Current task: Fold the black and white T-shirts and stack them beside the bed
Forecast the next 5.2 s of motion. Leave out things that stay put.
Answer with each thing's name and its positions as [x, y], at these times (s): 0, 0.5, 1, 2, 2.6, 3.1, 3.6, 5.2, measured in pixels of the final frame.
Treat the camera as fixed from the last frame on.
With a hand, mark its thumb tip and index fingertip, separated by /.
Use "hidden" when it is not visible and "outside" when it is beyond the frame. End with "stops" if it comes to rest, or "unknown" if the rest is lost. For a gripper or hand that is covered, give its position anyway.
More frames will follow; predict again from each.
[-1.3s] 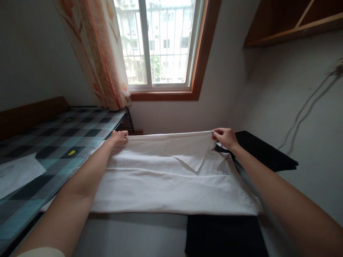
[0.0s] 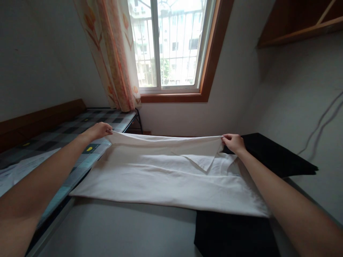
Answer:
white T-shirt: [169, 174] [168, 176] [167, 177] [163, 175] [163, 175] stops
left hand: [112, 134]/[110, 134] [99, 159]/[102, 160] [153, 164]/[157, 162] [185, 171]/[189, 171] [188, 172]/[190, 171] [187, 172]/[190, 171] [188, 172]/[191, 171] [180, 162]/[182, 166]
right hand: [222, 137]/[221, 138] [235, 164]/[232, 162] [233, 165]/[230, 164] [239, 172]/[233, 168] [233, 168]/[231, 161] [230, 152]/[222, 150] [241, 151]/[240, 150] [237, 168]/[233, 166]

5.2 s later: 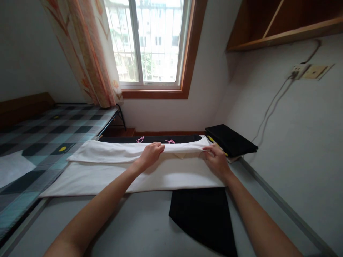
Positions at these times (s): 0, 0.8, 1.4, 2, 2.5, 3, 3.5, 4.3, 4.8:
left hand: [159, 152]/[161, 156] [167, 159]/[168, 161] [168, 159]/[170, 162] [169, 158]/[170, 160] [168, 159]/[171, 161] [166, 159]/[169, 159] [168, 161]/[169, 161] [159, 160]/[161, 161] [157, 162]/[160, 161]
right hand: [204, 152]/[202, 151] [202, 158]/[197, 155] [196, 159]/[192, 156] [199, 162]/[194, 157] [205, 150]/[201, 148] [201, 150]/[200, 147] [199, 157]/[202, 156] [203, 155]/[205, 154] [204, 155]/[206, 155]

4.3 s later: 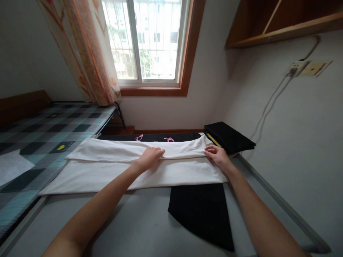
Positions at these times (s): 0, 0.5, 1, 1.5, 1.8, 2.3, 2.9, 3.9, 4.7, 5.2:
left hand: [158, 158]/[161, 158] [157, 160]/[160, 159] [168, 158]/[169, 160] [171, 161]/[169, 161] [168, 158]/[166, 158] [168, 157]/[166, 158] [169, 156]/[170, 156] [171, 161]/[172, 161] [169, 161]/[172, 160] [168, 159]/[169, 159]
right hand: [202, 152]/[205, 151] [203, 152]/[205, 152] [203, 159]/[206, 160] [203, 159]/[206, 160] [204, 159]/[206, 160] [202, 158]/[204, 158] [203, 150]/[204, 152] [197, 151]/[197, 149] [204, 136]/[202, 136] [199, 152]/[198, 149]

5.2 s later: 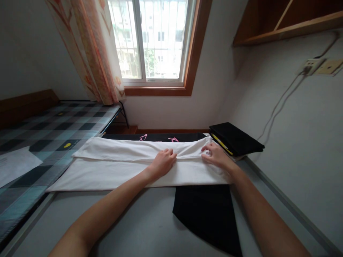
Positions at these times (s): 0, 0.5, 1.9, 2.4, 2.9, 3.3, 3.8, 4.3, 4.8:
left hand: [172, 159]/[174, 160] [170, 156]/[171, 157] [76, 146]/[80, 148] [68, 161]/[75, 160] [72, 166]/[76, 163] [90, 140]/[88, 145] [86, 139]/[81, 140] [101, 140]/[98, 134] [150, 156]/[152, 146]
right hand: [204, 153]/[203, 151] [210, 152]/[209, 153] [205, 159]/[201, 159] [208, 156]/[204, 157] [207, 158]/[206, 160] [201, 157]/[201, 159] [201, 157]/[201, 158] [212, 149]/[212, 152] [212, 152]/[213, 157]

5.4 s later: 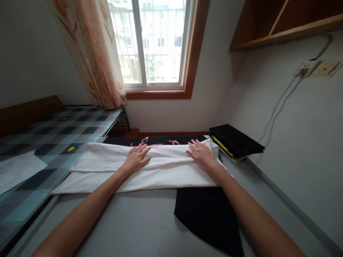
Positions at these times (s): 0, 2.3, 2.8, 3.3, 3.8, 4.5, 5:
white T-shirt: [149, 166] [159, 166] [166, 165] stops
left hand: [150, 157]/[151, 148] [114, 148]/[109, 146] [139, 156]/[139, 152] [145, 158]/[146, 154] [146, 158]/[147, 156] [153, 154]/[152, 154] [143, 150]/[138, 144]

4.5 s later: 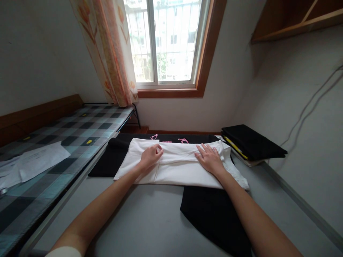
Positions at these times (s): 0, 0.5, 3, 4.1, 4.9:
white T-shirt: [176, 163] [176, 163] [171, 163] [158, 161] [158, 160]
left hand: [162, 151]/[161, 151] [152, 147]/[148, 141] [165, 158]/[167, 149] [176, 179]/[180, 178] [170, 178]/[174, 177]

